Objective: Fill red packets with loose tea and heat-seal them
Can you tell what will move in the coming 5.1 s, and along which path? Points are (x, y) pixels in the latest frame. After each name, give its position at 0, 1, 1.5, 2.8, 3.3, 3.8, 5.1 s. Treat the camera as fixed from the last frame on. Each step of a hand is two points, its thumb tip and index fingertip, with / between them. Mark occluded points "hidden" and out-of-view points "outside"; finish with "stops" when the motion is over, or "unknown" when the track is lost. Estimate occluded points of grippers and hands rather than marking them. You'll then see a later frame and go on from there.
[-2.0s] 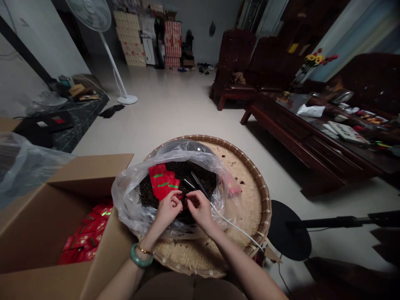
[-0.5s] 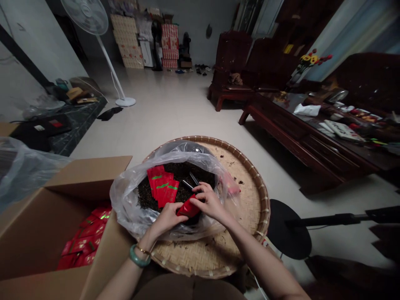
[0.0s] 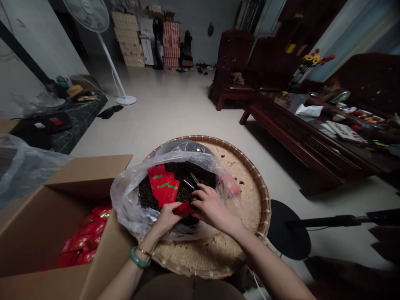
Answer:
red tea packet: (185, 209) (189, 214) (184, 220) (181, 218) stops
black handheld heat sealer: (193, 182) (193, 182) (193, 182) (188, 199) (193, 195) (189, 201) (197, 188)
left hand: (188, 214)/(187, 210) (193, 222)/(192, 213) (188, 207)/(187, 212) (193, 214)/(190, 211) stops
right hand: (191, 215)/(189, 207) (191, 209)/(192, 203) (187, 206)/(188, 207) (193, 206)/(185, 200) (197, 204)/(190, 195) (193, 207)/(187, 201) (197, 193)/(197, 182)

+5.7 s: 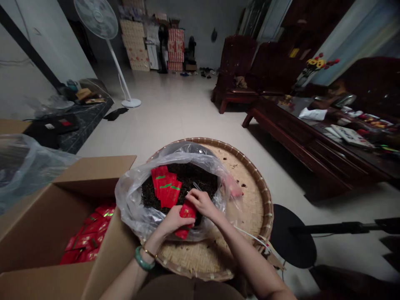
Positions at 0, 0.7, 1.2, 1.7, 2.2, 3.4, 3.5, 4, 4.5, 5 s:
red tea packet: (172, 193) (175, 193) (181, 196) (186, 194) (186, 195) (170, 236) (170, 238) (187, 208) (190, 212) (191, 212)
left hand: (194, 221)/(192, 215) (170, 200)/(170, 189) (176, 198)/(176, 192) (175, 194)/(175, 185) (175, 193)/(178, 187) (188, 217)/(179, 220) (192, 220)/(181, 222) (189, 223)/(189, 199) (191, 221)/(192, 204) (186, 216)/(193, 202)
right hand: (188, 194)/(189, 200) (190, 200)/(187, 201) (192, 194)/(189, 191) (191, 196)/(194, 196) (192, 197)/(193, 198) (178, 225)/(178, 214) (178, 228)/(181, 221) (189, 211)/(188, 211) (190, 208)/(186, 213) (194, 204)/(189, 208)

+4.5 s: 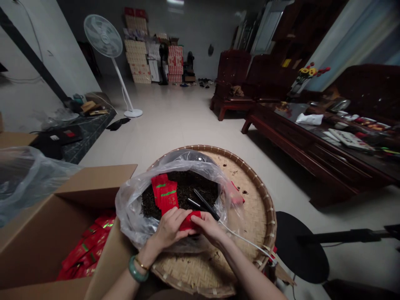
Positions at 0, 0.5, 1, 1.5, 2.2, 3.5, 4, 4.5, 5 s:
red tea packet: (190, 221) (191, 221) (186, 215) (181, 225) (181, 227) (182, 226) (182, 226) (198, 221) (197, 210)
stack of empty red packets: (164, 192) (164, 192) (164, 192) (167, 192) (175, 171) (177, 181) stops
left hand: (192, 230)/(193, 212) (186, 225)/(193, 210) (184, 222)/(187, 207) (168, 196)/(158, 179) (168, 172)/(165, 164) (164, 203)/(153, 189) (164, 204)/(156, 188) (178, 205)/(176, 193) (183, 218)/(189, 201)
right hand: (190, 217)/(186, 222) (194, 212)/(189, 217) (192, 212)/(187, 213) (189, 219)/(189, 222) (188, 219)/(190, 224) (189, 218)/(191, 223) (190, 218)/(192, 223) (206, 214)/(208, 217) (207, 203)/(210, 204)

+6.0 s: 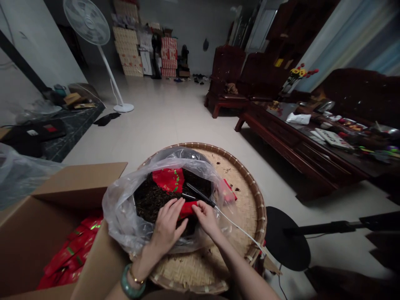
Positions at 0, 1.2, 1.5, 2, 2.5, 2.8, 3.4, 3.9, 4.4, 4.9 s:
red tea packet: (188, 209) (176, 213) (165, 212) (164, 212) (164, 212) (165, 212) (167, 213) (169, 213) (171, 214) (173, 215)
left hand: (180, 218)/(186, 202) (178, 217)/(179, 204) (171, 217)/(169, 203) (170, 217)/(168, 203) (169, 217)/(168, 203) (170, 216)/(169, 203) (172, 217)/(171, 203) (173, 218)/(172, 204) (175, 219)/(174, 205) (176, 219)/(176, 205)
right hand: (193, 205)/(192, 210) (193, 207)/(187, 204) (191, 219)/(183, 202) (188, 219)/(179, 206) (187, 217)/(184, 209) (187, 213)/(187, 206) (189, 201)/(185, 202) (191, 201)/(189, 206) (194, 202)/(190, 199) (199, 195)/(193, 193)

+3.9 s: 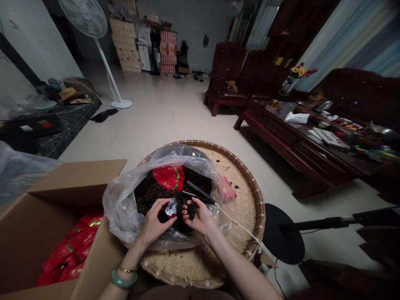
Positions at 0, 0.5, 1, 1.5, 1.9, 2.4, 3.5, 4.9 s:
red tea packet: (169, 210) (171, 210) (174, 211) (177, 211) (177, 211) (178, 210) (172, 213) (178, 212)
handful of dark tea leaves: (192, 210) (194, 207) (196, 205) (193, 201) (190, 201) (183, 205) hidden hidden
left hand: (174, 214)/(173, 200) (176, 215)/(175, 201) (177, 215)/(176, 201) (181, 215)/(180, 202) (180, 214)/(179, 202) (180, 214)/(178, 202) (177, 213)/(176, 198) (183, 223)/(182, 215)
right hand: (191, 198)/(189, 203) (194, 198)/(190, 196) (200, 192)/(193, 190) (204, 186)/(192, 185) (202, 189)/(190, 186) (197, 194)/(180, 196) (176, 213)/(173, 208) (180, 218)/(182, 213)

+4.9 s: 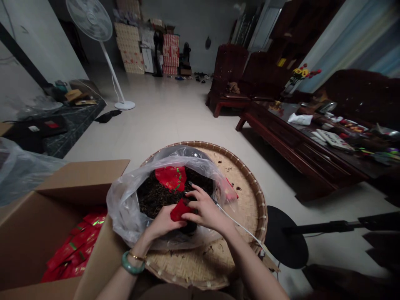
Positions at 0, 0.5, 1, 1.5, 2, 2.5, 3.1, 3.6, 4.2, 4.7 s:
red tea packet: (180, 212) (183, 213) (184, 213) (181, 219) (181, 220) (182, 217) (180, 217) (179, 217) (183, 228) (183, 220)
left hand: (185, 223)/(184, 215) (190, 220)/(188, 211) (188, 227)/(188, 213) (178, 221)/(190, 210) (179, 222)/(189, 210) (187, 219)/(189, 208) (185, 219)/(188, 208) (183, 221)/(187, 214) (189, 212)/(187, 219) (194, 218)/(193, 213)
right hand: (182, 218)/(184, 213) (188, 205)/(189, 200) (188, 206)/(187, 200) (190, 218)/(184, 218) (184, 221)/(183, 219) (190, 212)/(187, 212) (189, 224)/(185, 214) (183, 217)/(181, 216) (183, 207)/(184, 208) (195, 193)/(195, 186)

